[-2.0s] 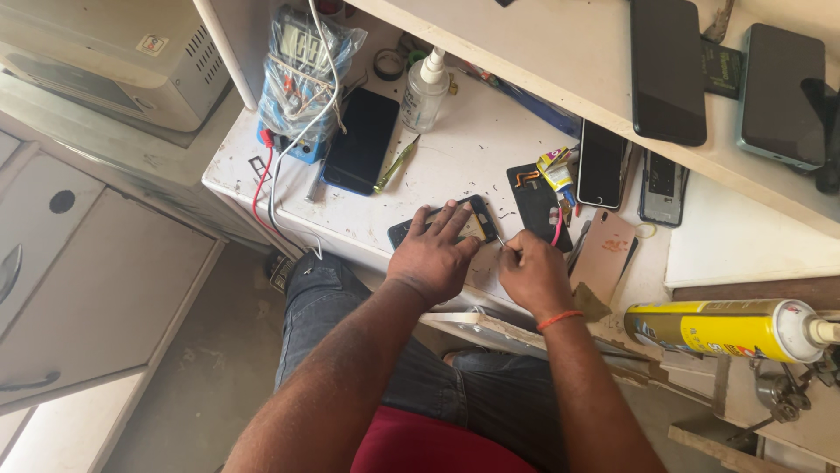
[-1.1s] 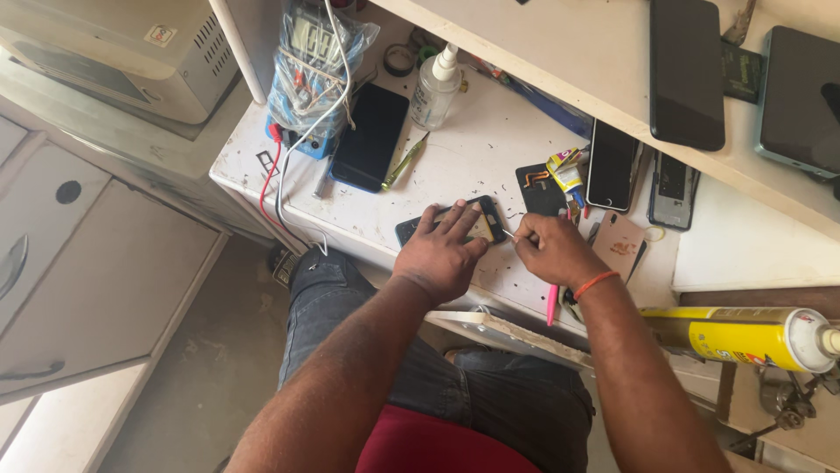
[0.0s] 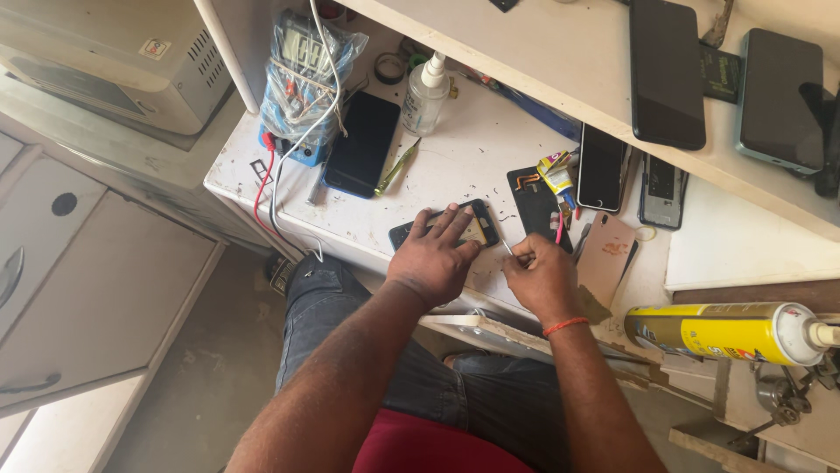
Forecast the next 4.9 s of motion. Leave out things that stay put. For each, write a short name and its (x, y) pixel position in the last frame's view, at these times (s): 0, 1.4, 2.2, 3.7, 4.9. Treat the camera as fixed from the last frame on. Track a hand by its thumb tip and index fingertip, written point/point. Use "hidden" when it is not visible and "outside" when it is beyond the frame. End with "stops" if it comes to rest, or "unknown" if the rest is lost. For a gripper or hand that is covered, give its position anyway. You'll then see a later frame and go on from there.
metal tweezers: (511, 252) (505, 249) (520, 240) (529, 235) (517, 250)
right hand: (507, 255)/(515, 256) (499, 247)/(503, 249) (497, 236)/(502, 235) (508, 228)/(515, 233) (501, 246)/(499, 234)

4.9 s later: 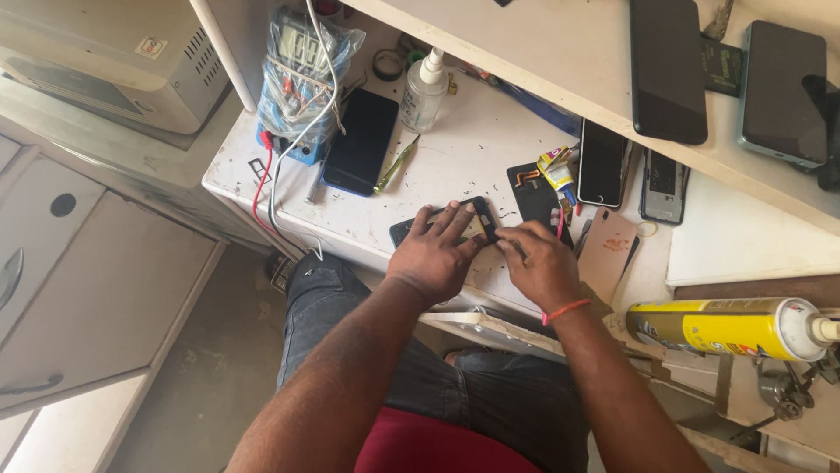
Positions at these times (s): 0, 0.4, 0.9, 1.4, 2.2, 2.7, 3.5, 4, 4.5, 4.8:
metal tweezers: (517, 247) (512, 238) (505, 227) (497, 225) (505, 218) (483, 211) (541, 207) (508, 222) (487, 221) (485, 222)
right hand: (501, 243)/(499, 231) (509, 237)/(507, 231) (499, 226)/(506, 227) (495, 229)/(506, 219) (491, 218)/(501, 223) (488, 223)/(497, 221) (531, 205)/(531, 222) (495, 225)/(497, 220) stops

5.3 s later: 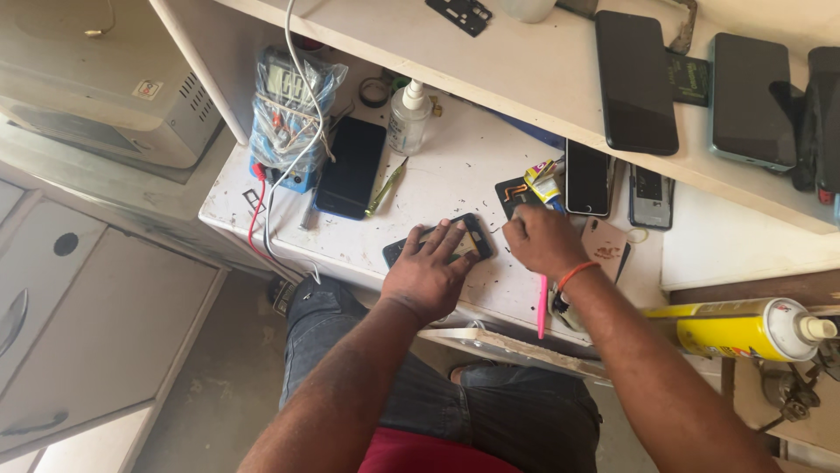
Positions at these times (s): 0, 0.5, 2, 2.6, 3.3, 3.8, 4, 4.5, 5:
metal tweezers: (512, 218) (513, 228) (495, 259) (493, 261) (495, 262) (488, 240) (486, 231) (498, 262) (497, 262)
left hand: (463, 272)/(475, 255) (460, 271)/(475, 253) (461, 291)/(473, 246) stops
right hand: (510, 221)/(519, 228) (484, 235)/(495, 239) (493, 267)/(503, 267) (492, 269)/(498, 268) (496, 270)/(502, 271) (490, 247)/(499, 249) (489, 239)/(497, 241) (499, 269)/(505, 270) (496, 273)/(499, 262)

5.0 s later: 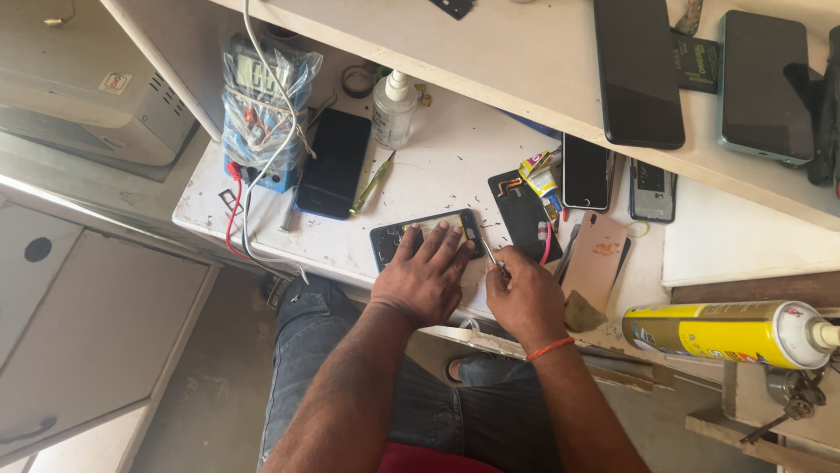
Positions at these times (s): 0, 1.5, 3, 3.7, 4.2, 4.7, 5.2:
metal tweezers: (492, 258) (491, 256) (490, 251) (491, 249) (510, 233) (513, 249) (515, 252)
right hand: (491, 269)/(494, 257) (495, 265)/(494, 254) (487, 263)/(490, 253) (490, 260)/(492, 253) (507, 243)/(510, 237) (504, 259)/(506, 231) (502, 267)/(493, 240)

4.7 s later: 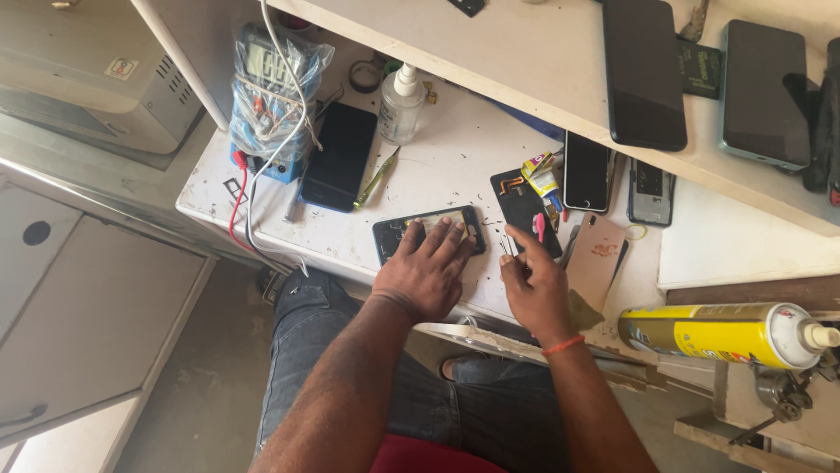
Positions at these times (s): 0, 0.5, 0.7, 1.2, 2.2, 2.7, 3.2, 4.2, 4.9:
metal tweezers: (512, 248) (514, 251) (515, 252) (517, 255) (489, 251) (486, 244) (489, 250) (483, 231) (482, 230)
right hand: (503, 258)/(506, 230) (501, 265)/(493, 239) (500, 271)/(493, 241) (510, 261)/(508, 231) (486, 256)/(491, 259) (484, 252)/(489, 254) (487, 258)/(491, 262) (482, 239)/(486, 244) (481, 232)/(485, 237)

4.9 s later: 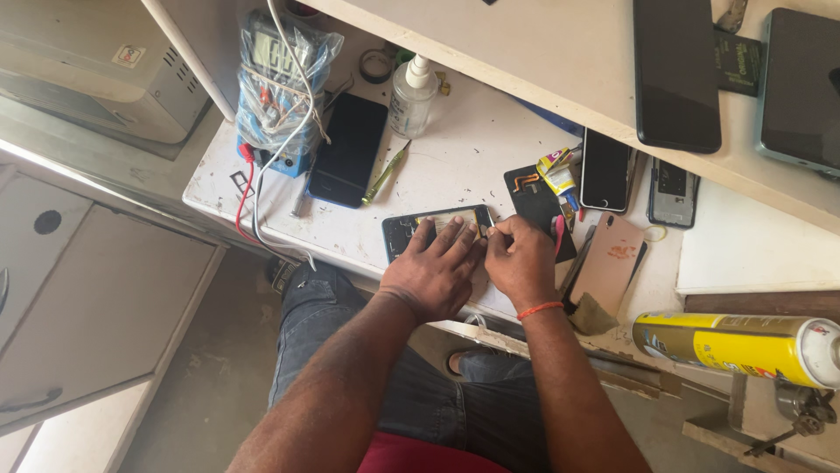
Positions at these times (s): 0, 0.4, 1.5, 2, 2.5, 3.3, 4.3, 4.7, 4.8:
metal tweezers: (493, 226) (490, 220) (518, 223) (485, 200) (520, 205) (478, 191) (513, 222) (480, 206) (477, 208)
right hand: (492, 229)/(496, 233) (490, 226)/(496, 229) (495, 229)/(504, 224) (490, 214)/(499, 218) (503, 203)/(516, 217) (484, 210)/(499, 205) (499, 219)/(506, 221) (489, 220)/(499, 217) (486, 221)/(498, 215)

